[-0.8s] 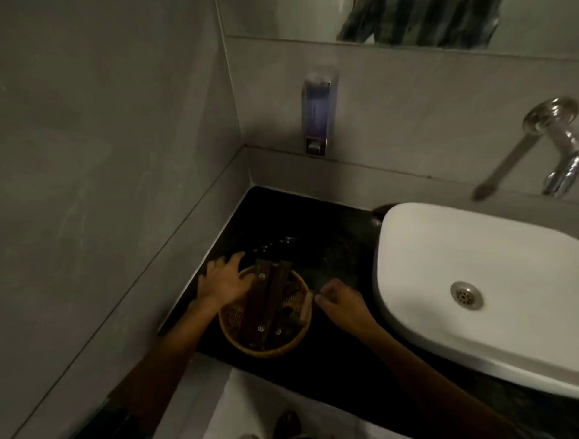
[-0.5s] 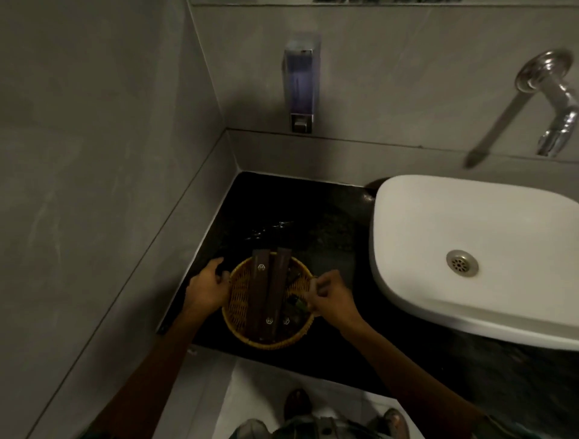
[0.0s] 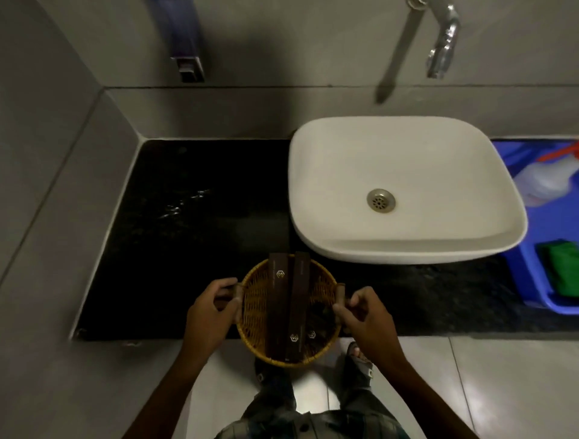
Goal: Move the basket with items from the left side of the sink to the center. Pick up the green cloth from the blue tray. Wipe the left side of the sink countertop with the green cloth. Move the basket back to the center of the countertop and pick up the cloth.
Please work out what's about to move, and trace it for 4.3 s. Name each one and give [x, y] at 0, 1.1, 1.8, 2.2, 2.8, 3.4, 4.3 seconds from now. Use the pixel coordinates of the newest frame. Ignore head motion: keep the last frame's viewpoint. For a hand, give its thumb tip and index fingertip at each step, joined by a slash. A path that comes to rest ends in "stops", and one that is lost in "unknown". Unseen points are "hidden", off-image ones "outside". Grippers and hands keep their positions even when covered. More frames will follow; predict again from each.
green cloth: [561, 267] outside [290, 227] [206, 213] [151, 205] [209, 170] [192, 178]
left hand: [238, 301]/[235, 282] [575, 272]/outside [267, 235]/[252, 215] [146, 247]/[135, 236] [150, 256]/[128, 243] [151, 257]/[126, 243] [237, 283]/[238, 268]
right hand: [337, 311]/[349, 310] outside [304, 229]/[306, 200] [199, 233]/[213, 206] [151, 231]/[143, 206] [198, 183]/[207, 164] [324, 284]/[331, 275]

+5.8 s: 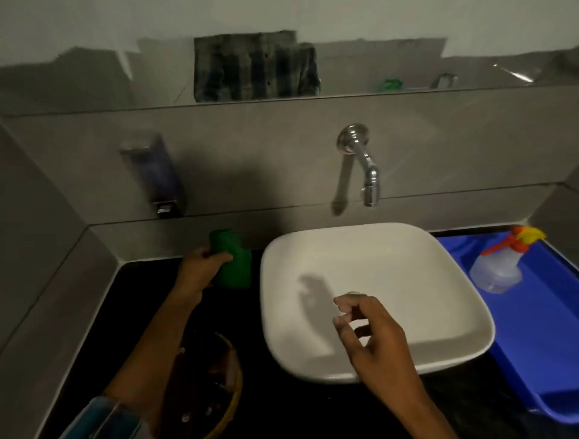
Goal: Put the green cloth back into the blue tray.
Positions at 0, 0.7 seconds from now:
green cloth: [232, 261] outside
left hand: [232, 254]/[224, 251] outside/[556, 344]
right hand: [337, 322]/[333, 308] outside

